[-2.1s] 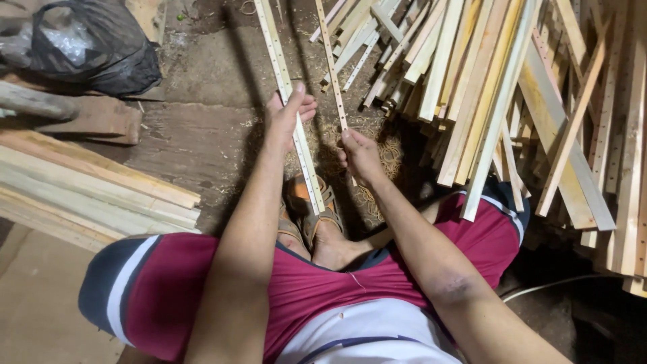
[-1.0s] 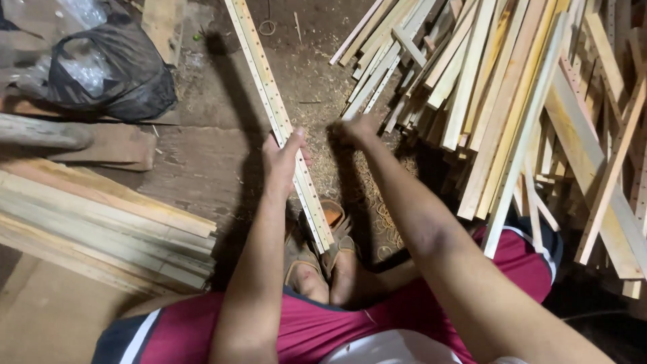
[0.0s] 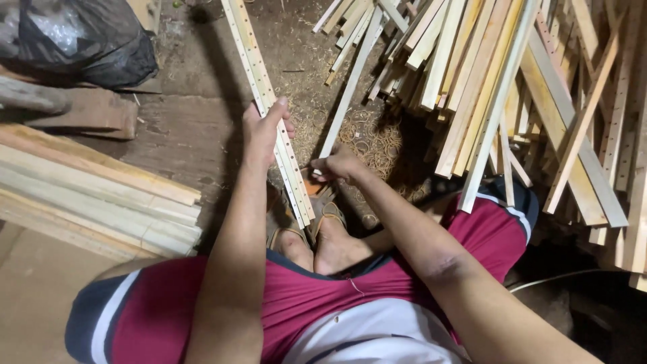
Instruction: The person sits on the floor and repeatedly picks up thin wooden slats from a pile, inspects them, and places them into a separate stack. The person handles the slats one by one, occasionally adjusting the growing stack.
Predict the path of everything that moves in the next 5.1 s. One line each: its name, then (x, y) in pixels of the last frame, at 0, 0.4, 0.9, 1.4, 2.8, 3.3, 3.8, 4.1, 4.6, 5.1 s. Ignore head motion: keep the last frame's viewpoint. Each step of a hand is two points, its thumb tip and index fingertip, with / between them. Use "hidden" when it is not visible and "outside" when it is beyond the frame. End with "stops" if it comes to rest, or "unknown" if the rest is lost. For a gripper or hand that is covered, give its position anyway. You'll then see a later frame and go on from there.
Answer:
bundle of wooden slats: (266, 106) (268, 102) (274, 86) (272, 91) (279, 71) (285, 83) (270, 85) (265, 87) (269, 71) (279, 70)
tan slat with drilled holes: (271, 101) (273, 97) (279, 84) (278, 89) (284, 68) (291, 81) (277, 84) (271, 86) (275, 69) (284, 68)
whitish slat with drilled holes: (348, 91) (363, 82) (357, 79) stops
pale green-grey slat: hidden hidden hidden hidden outside (349, 42) (333, 53) stops
left hand: (284, 98)/(278, 105) (284, 96)/(278, 102) (291, 87)/(284, 94) (289, 91)/(267, 98) (299, 88)/(293, 95) (303, 91)/(294, 96) (289, 88)/(281, 94) (283, 91)/(277, 98) (289, 92)/(283, 99) (298, 90)/(292, 96)
right hand: (310, 164)/(316, 158) (335, 161)/(343, 163) (339, 66)/(344, 62) (353, 52)/(352, 49) (328, 43)/(352, 44) (328, 99)/(327, 98) (292, 136)/(310, 131) (332, 82)/(331, 89) (363, 41)/(365, 46) (365, 53)/(362, 59)

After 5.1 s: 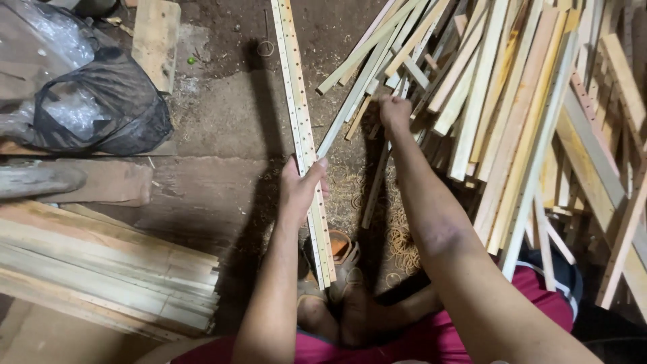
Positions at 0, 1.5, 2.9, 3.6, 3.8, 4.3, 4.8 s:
bundle of wooden slats: (303, 142) (309, 182) (288, 211) (275, 193) (273, 173) (280, 171) (287, 175)
whitish slat with drilled holes: (385, 157) (385, 157) (385, 157) (385, 157) (401, 107) (376, 206) (381, 347)
pale cream slat: (419, 63) (320, 181) (300, 209) (285, 185) (285, 167) (290, 168) (297, 173)
grey-white slat with drilled holes: hidden hidden (367, 226) (335, 140) stops
left hand: (324, 163)/(317, 165) (336, 187)/(309, 178) (309, 203)/(304, 193) (305, 193)/(297, 184) (301, 179)/(292, 171) (309, 183)/(302, 173) (313, 186)/(301, 177)
right hand: (384, 101)/(381, 105) (354, 312)/(355, 302) (374, 270)/(358, 260) (366, 128)/(367, 129) (367, 126)/(378, 129) (340, 212)/(343, 206) (342, 262)/(338, 239)

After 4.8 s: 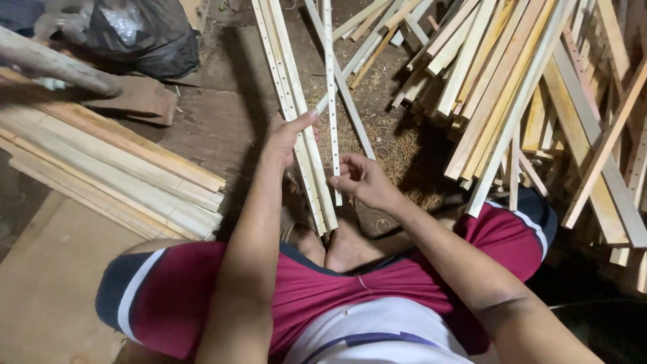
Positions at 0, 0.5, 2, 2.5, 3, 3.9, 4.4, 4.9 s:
bundle of wooden slats: (293, 106) (287, 96) (259, 82) (263, 77) (286, 86) (307, 86) (291, 71) (323, 64)
left hand: (315, 116)/(306, 115) (304, 93)/(307, 103) (288, 95)/(281, 98) (296, 95)/(289, 98) (307, 91)/(306, 94) (319, 91)/(307, 87) (323, 89)/(318, 94) (354, 80)/(346, 76)
right hand: (333, 182)/(331, 163) (317, 191)/(320, 150) (362, 93)/(364, 95) (367, 85)/(364, 92) (324, 119)/(320, 113) (345, 146)/(347, 131) (326, 165)/(347, 122) (371, 134)/(371, 126)

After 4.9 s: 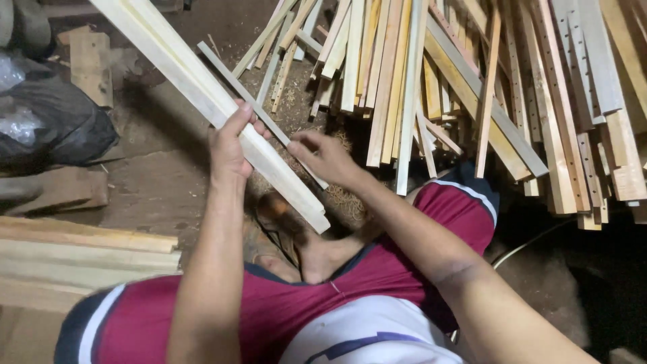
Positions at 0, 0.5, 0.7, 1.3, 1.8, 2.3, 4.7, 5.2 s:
bundle of wooden slats: (214, 101) (200, 79) (185, 82) (169, 91) (146, 99) (176, 106) (176, 91) (237, 114)
light beige slat with drilled holes: hidden hidden (285, 35) (230, 36) (291, 28) (107, 78) hidden hidden
left hand: (248, 106)/(243, 104) (198, 25)/(199, 31) (181, 28)/(191, 48) (175, 60)/(172, 67) (185, 104)/(180, 107) (195, 99)/(199, 106) (205, 94)/(200, 96) (243, 145)/(234, 120)
right hand: (288, 147)/(289, 139) (308, 65)/(293, 56) (296, 73)/(306, 81) (277, 136)/(273, 134) (277, 90)/(290, 90) (256, 182)/(261, 177) (334, 164)/(348, 157) (302, 19)/(307, 34)

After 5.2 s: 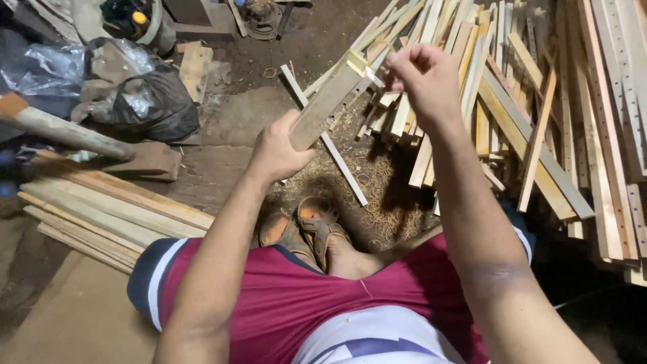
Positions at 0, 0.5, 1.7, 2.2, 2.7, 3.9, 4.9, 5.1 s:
bundle of wooden slats: (313, 126) (327, 140) (334, 132) (336, 122) (257, 115) (252, 91) (302, 115) (308, 124)
thin tan rubber band: (388, 61) (383, 78) (385, 93) (366, 109) hidden (281, 206) hidden hidden
orange rubber band: hidden hidden hidden hidden hidden hidden (345, 81) (355, 57)
left hand: (313, 152)/(310, 131) (322, 167)/(325, 138) (352, 170)/(350, 147) (331, 162)/(339, 125) (228, 57)/(147, 70) (282, 106)/(276, 120) (327, 139)/(318, 125) (323, 151)/(325, 114)
right hand: (387, 61)/(389, 72) (382, 77)/(385, 86) (382, 81)/(380, 85) (375, 104)/(362, 109) (320, 192)/(322, 168) (367, 187)/(371, 188) (365, 62)/(360, 83) (378, 32)/(371, 42)

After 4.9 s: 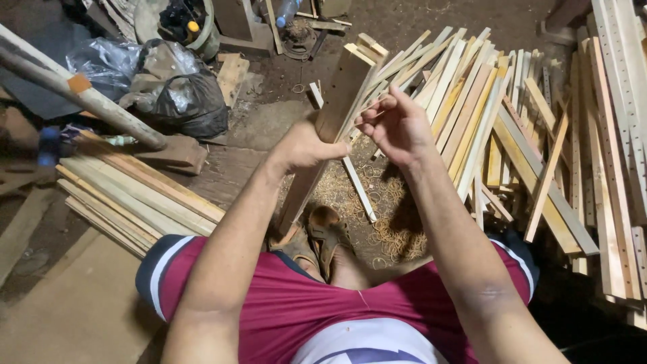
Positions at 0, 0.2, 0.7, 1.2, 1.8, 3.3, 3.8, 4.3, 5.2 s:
bundle of wooden slats: (329, 126) (333, 136) (317, 105) (256, 140) (235, 167) hidden hidden hidden hidden
grey-white slat with drilled holes: (346, 158) (346, 158) (346, 158) (346, 158) (346, 158) (346, 158) (337, 116) (330, 122) (250, 106)
orange rubber band: (372, 101) (384, 81) (321, 74) (218, 79) hidden hidden hidden hidden hidden
left hand: (349, 151)/(342, 138) (343, 162)/(348, 129) (344, 111)/(334, 107) (211, 41)/(191, 39) (221, 133)/(232, 140) (317, 183)/(293, 166) (283, 120)/(308, 130) (292, 127)/(301, 135) (260, 125)/(262, 125)
right hand: (391, 87)/(385, 105) (407, 62)/(400, 70) (338, 131)/(334, 110) (312, 231)/(312, 216) (284, 234)/(285, 210) (287, 190)/(292, 175) (315, 160)/(320, 145) (356, 175)/(353, 182) (330, 173)/(330, 182)

